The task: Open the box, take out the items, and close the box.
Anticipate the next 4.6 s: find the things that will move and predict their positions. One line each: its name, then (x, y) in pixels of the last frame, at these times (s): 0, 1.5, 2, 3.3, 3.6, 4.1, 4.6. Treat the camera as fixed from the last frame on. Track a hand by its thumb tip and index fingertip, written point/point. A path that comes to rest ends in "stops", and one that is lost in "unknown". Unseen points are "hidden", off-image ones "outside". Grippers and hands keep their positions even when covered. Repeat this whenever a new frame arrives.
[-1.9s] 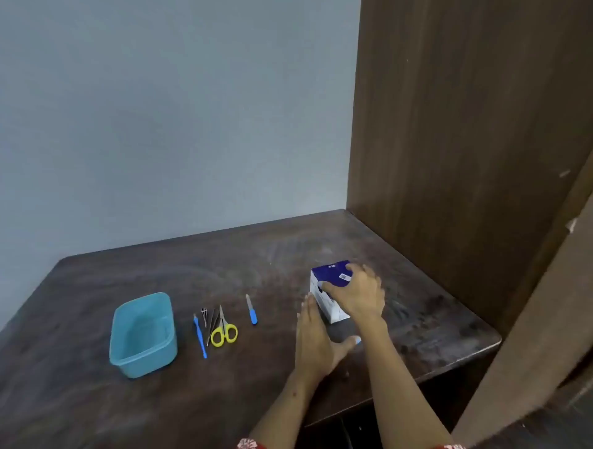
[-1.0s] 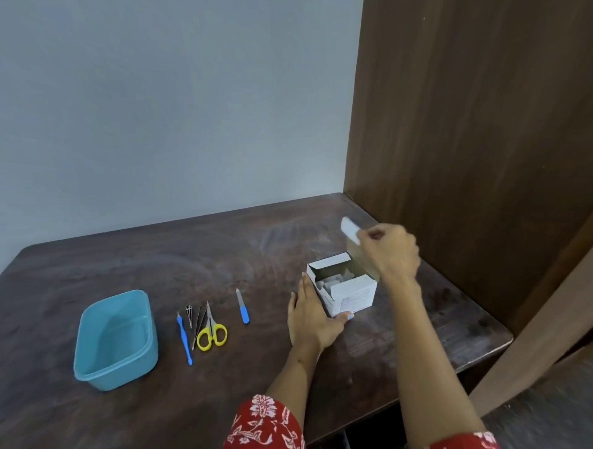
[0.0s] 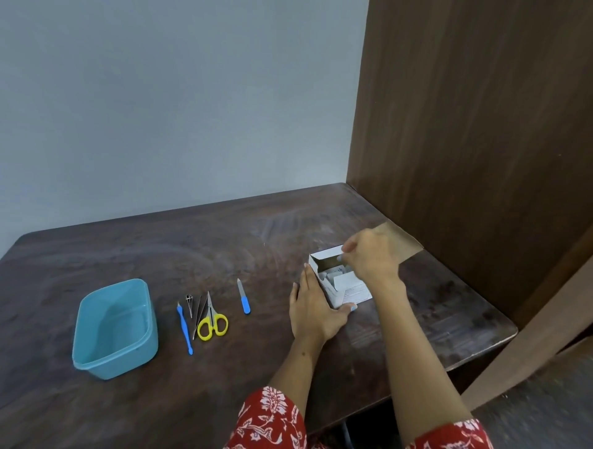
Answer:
purple and white cardboard box: (341, 277) (345, 278) (344, 279) (336, 276) (331, 270) (332, 271) (330, 278)
right hand: (343, 254)/(344, 248) (352, 247)/(343, 252) (334, 248)/(339, 253) (348, 244)/(348, 238) (333, 261)/(334, 254) (331, 271)/(331, 267) (329, 262)/(336, 243)

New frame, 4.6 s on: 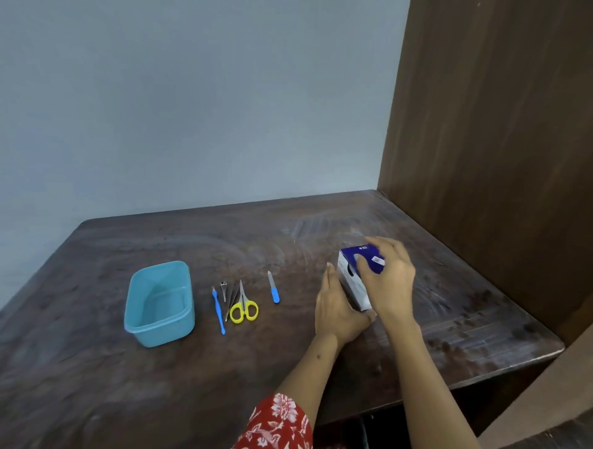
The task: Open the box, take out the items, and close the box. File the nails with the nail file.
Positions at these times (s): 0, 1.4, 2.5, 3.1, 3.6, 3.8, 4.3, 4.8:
small white wipe pad: hidden hidden (254, 280) (247, 280) (248, 282) (252, 281) (257, 280) (266, 271)
blue-handled metal nail file: (273, 287) (254, 272) (250, 275) (250, 266) (253, 267) (257, 268) (262, 274) (270, 283)
left hand: (378, 308)/(331, 260) (251, 296)/(254, 275) (248, 292)/(250, 280) (247, 289)/(255, 272) (249, 291)/(249, 266) (252, 293)/(253, 266) (260, 300)/(264, 293) (267, 305)/(269, 302)
right hand: (359, 257)/(368, 239) (260, 277)/(253, 281) (252, 285)/(274, 258) (252, 282)/(260, 269) (255, 283)/(262, 269) (256, 281)/(265, 265) (263, 274)/(278, 262) (274, 271)/(291, 264)

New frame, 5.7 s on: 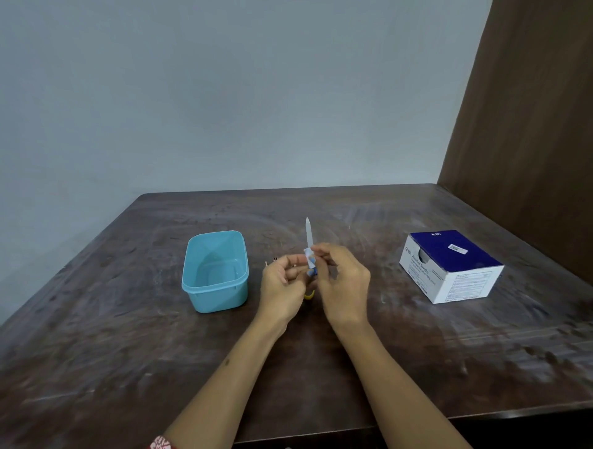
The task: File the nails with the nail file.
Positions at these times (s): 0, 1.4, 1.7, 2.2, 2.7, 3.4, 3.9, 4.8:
small white wipe pad: (309, 256) (307, 256) (307, 259) (305, 261) stops
left hand: (313, 272)/(315, 259) (308, 278)/(311, 265) (307, 276)/(309, 261) (303, 264)/(309, 259) (291, 246)/(306, 256) (301, 255)/(308, 254) (299, 250)/(300, 245) (299, 251)/(302, 243)
right hand: (322, 259)/(315, 247) (313, 262)/(314, 243) (310, 263)/(314, 246) (306, 268)/(309, 251) (303, 267)/(307, 250) (311, 260)/(316, 246) (302, 267)/(314, 253) (305, 268)/(314, 245)

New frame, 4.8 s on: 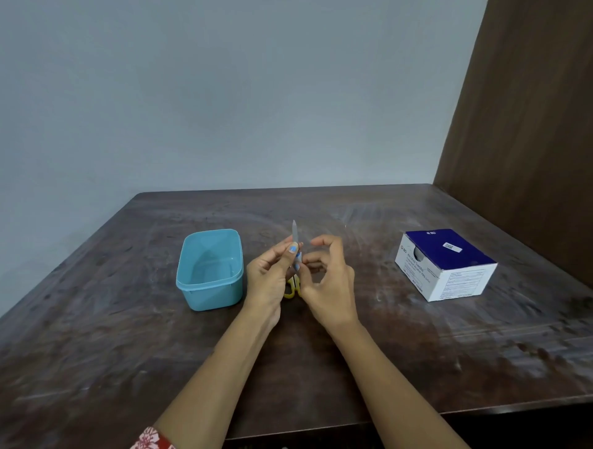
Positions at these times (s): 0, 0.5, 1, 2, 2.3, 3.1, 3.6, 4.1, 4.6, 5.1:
small white wipe pad: (298, 263) (298, 257) (297, 262) (299, 258) (296, 264) (305, 260) (303, 252) (306, 253) (309, 254) (313, 253)
blue-handled metal nail file: (296, 244) (294, 247) (294, 243) (295, 243) (293, 247) (290, 241) (305, 252) (308, 253) (310, 254) (314, 257)
left hand: (295, 249)/(298, 241) (294, 246)/(295, 237) (295, 247)/(299, 239) (296, 247)/(302, 241) (293, 246)/(299, 241) (290, 247)/(290, 237) (305, 264)/(304, 252) (308, 271)/(310, 260) (310, 273)/(312, 261) (309, 278)/(318, 265)
right hand: (301, 266)/(310, 243) (299, 259)/(300, 256) (295, 266)/(293, 264) (299, 263)/(296, 258) (296, 267)/(293, 265) (311, 262)/(304, 258) (316, 255)/(310, 245) (318, 256)/(311, 248) stops

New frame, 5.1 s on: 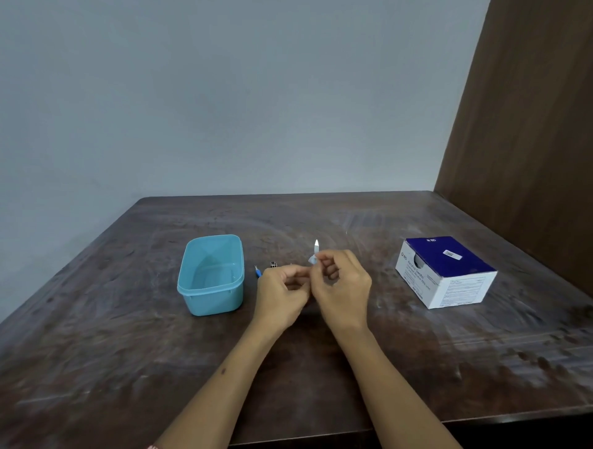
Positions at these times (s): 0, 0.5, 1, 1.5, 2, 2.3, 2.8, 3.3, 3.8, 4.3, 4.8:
small white wipe pad: (314, 259) (332, 254) (326, 253) (330, 250) (322, 256) (332, 252) (303, 266) (303, 272) (306, 270) (310, 269) (310, 272)
blue-handled metal nail file: (315, 263) (315, 263) (319, 265) (323, 272) (318, 268) (313, 266) (302, 254) (303, 252) (303, 251) (297, 252) (301, 254)
left hand: (310, 284)/(318, 271) (315, 275)/(315, 262) (319, 279)/(313, 267) (323, 286)/(321, 275) (318, 281)/(316, 270) (314, 279)/(311, 268) (301, 278)/(303, 256) (299, 278)/(304, 255) (300, 262)/(303, 252) stops
right hand: (318, 262)/(315, 256) (336, 254)/(336, 246) (325, 255)/(322, 248) (328, 254)/(325, 247) (322, 257)/(316, 251) (335, 250)/(333, 245) (310, 271)/(304, 262) (306, 272)/(304, 265) (309, 271)/(308, 265) (313, 269)/(312, 267) (312, 270)/(303, 265)

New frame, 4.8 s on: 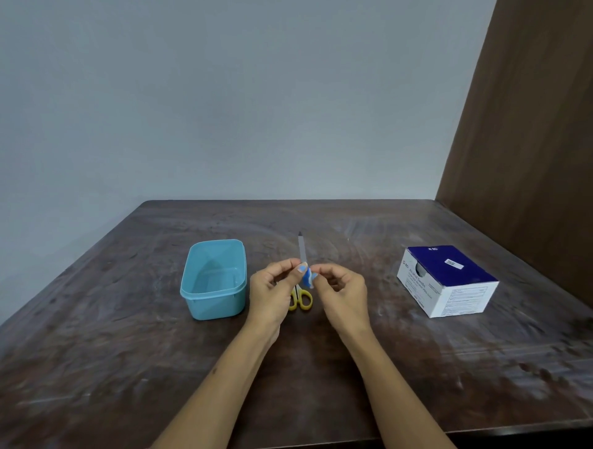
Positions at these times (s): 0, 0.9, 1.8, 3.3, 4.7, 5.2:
small white wipe pad: (312, 279) (309, 274) (301, 288) (301, 286) (315, 278) (323, 265)
blue-handled metal nail file: (304, 260) (302, 258) (300, 269) (303, 267) (296, 257) (316, 283)
left hand: (304, 266)/(302, 260) (305, 267)/(303, 260) (307, 265)/(310, 264) (306, 264)/(309, 255) (294, 260)/(297, 255) (316, 281)/(320, 276)
right hand: (314, 276)/(306, 271) (306, 275)/(301, 270) (296, 287)/(292, 283) (300, 284)/(300, 282) (311, 278)/(311, 273) (320, 263)/(320, 257)

